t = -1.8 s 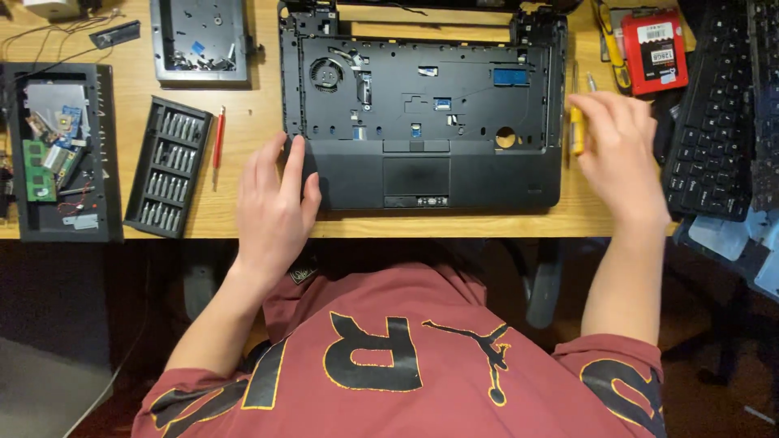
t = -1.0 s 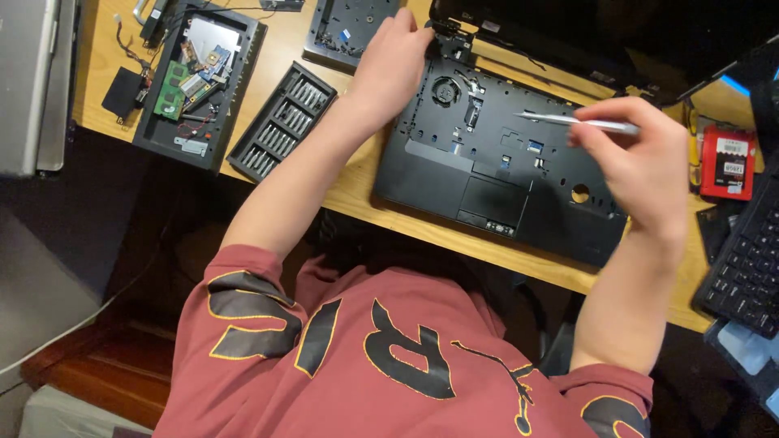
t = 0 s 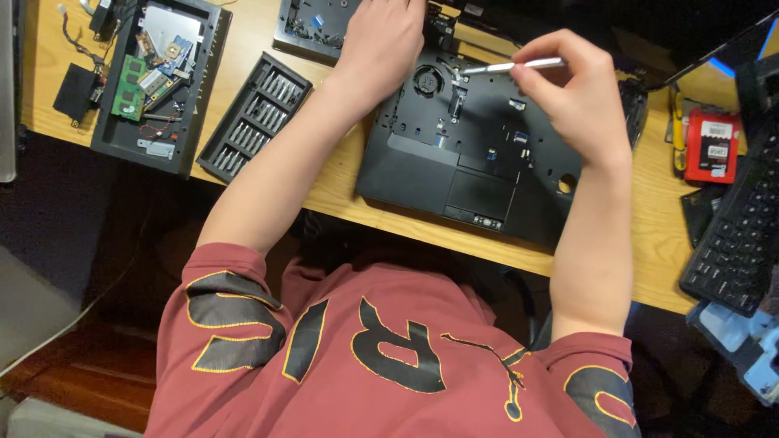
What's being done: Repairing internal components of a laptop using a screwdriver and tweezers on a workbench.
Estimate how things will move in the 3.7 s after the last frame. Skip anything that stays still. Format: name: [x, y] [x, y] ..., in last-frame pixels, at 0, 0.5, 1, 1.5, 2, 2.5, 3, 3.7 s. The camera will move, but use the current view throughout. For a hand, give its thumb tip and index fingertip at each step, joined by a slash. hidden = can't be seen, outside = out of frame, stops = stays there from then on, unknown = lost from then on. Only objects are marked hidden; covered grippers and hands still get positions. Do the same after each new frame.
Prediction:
silver precision screwdriver: [511, 67] [481, 70] [478, 69] [437, 110] [430, 109] [407, 124] [407, 120] [403, 126]
left hand: [409, 33]/[419, 8] [416, 35]/[416, 25] [408, 16]/[418, 8] [422, 26]/[422, 10] [426, 35]/[422, 14] [429, 31]/[422, 19] [425, 37]/[417, 19] [428, 34]/[422, 23]
right hand: [513, 73]/[520, 62] [500, 59]/[498, 59] [497, 56]/[495, 58] [448, 116]/[446, 99] [440, 112]/[440, 98] [410, 115]/[415, 103] [407, 124]/[416, 108] [404, 115]/[415, 108]

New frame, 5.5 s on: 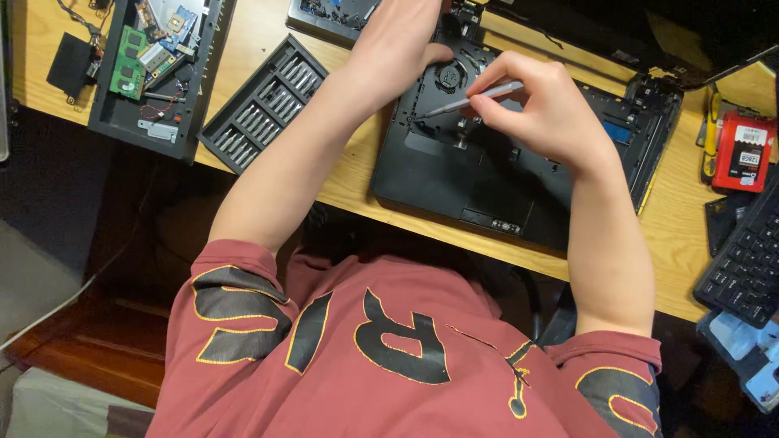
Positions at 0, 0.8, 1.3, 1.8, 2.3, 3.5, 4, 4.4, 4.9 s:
silver precision screwdriver: [471, 101] [468, 92] [477, 95] [478, 90] [506, 65] [511, 55] [491, 60] [489, 56] [493, 64]
left hand: [448, 54]/[445, 1] [450, 54]/[447, 10] [417, 102]/[410, 92] [402, 128]/[403, 126] [405, 110]/[402, 105] [390, 60]/[381, 59] outside outside outside
right hand: [475, 102]/[476, 92] [473, 84]/[476, 84] [484, 84]/[487, 83] [487, 77]/[490, 80] [525, 46]/[527, 50] [529, 41]/[530, 41] [509, 45]/[509, 49] [504, 42]/[504, 46] [505, 54]/[506, 58]

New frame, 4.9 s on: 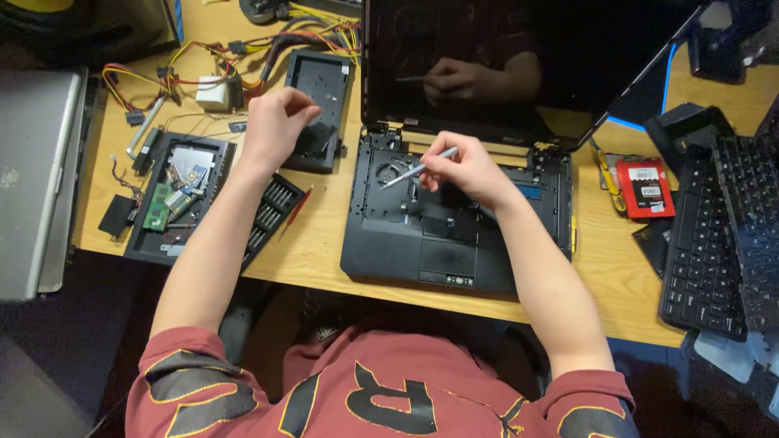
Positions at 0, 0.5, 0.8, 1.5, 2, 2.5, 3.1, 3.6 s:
silver precision screwdriver: [420, 168] [431, 162] [531, 145] [423, 149] [414, 165] [422, 152] stops
left hand: [316, 110]/[311, 105] [312, 120]/[306, 111] [374, 155]/[365, 155] [393, 175]/[384, 149] [388, 172]/[366, 135] [361, 156]/[370, 141] [361, 158]/[366, 143] [362, 154]/[369, 147]
right hand: [424, 160]/[428, 163] [437, 160]/[439, 159] [532, 129]/[520, 140] [425, 167]/[431, 154] [418, 180]/[427, 164] [417, 170]/[428, 159] stops

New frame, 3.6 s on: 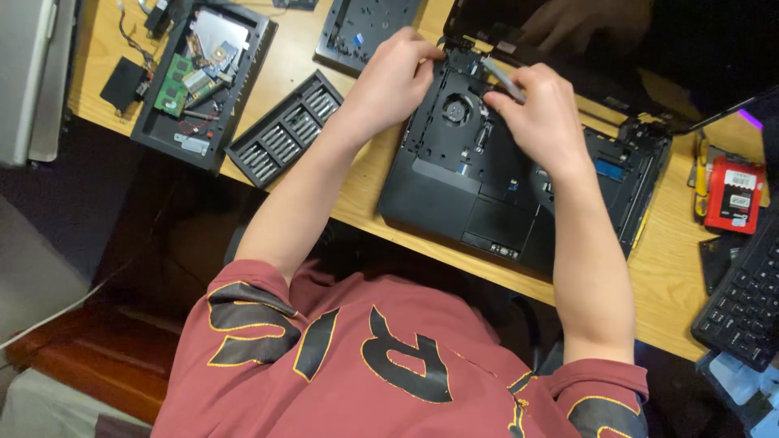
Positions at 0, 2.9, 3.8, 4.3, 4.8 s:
silver precision screwdriver: [504, 80] hidden [565, 305] [506, 291] [522, 220]
left hand: [427, 61]/[438, 54] [391, 186]/[399, 163] [483, 312]/[488, 290] [465, 283]/[481, 263] [451, 202]/[464, 176]
right hand: [488, 99]/[508, 89] [702, 325]/[688, 322] [573, 303]/[593, 286] [520, 297]/[518, 288] [535, 223]/[537, 218]

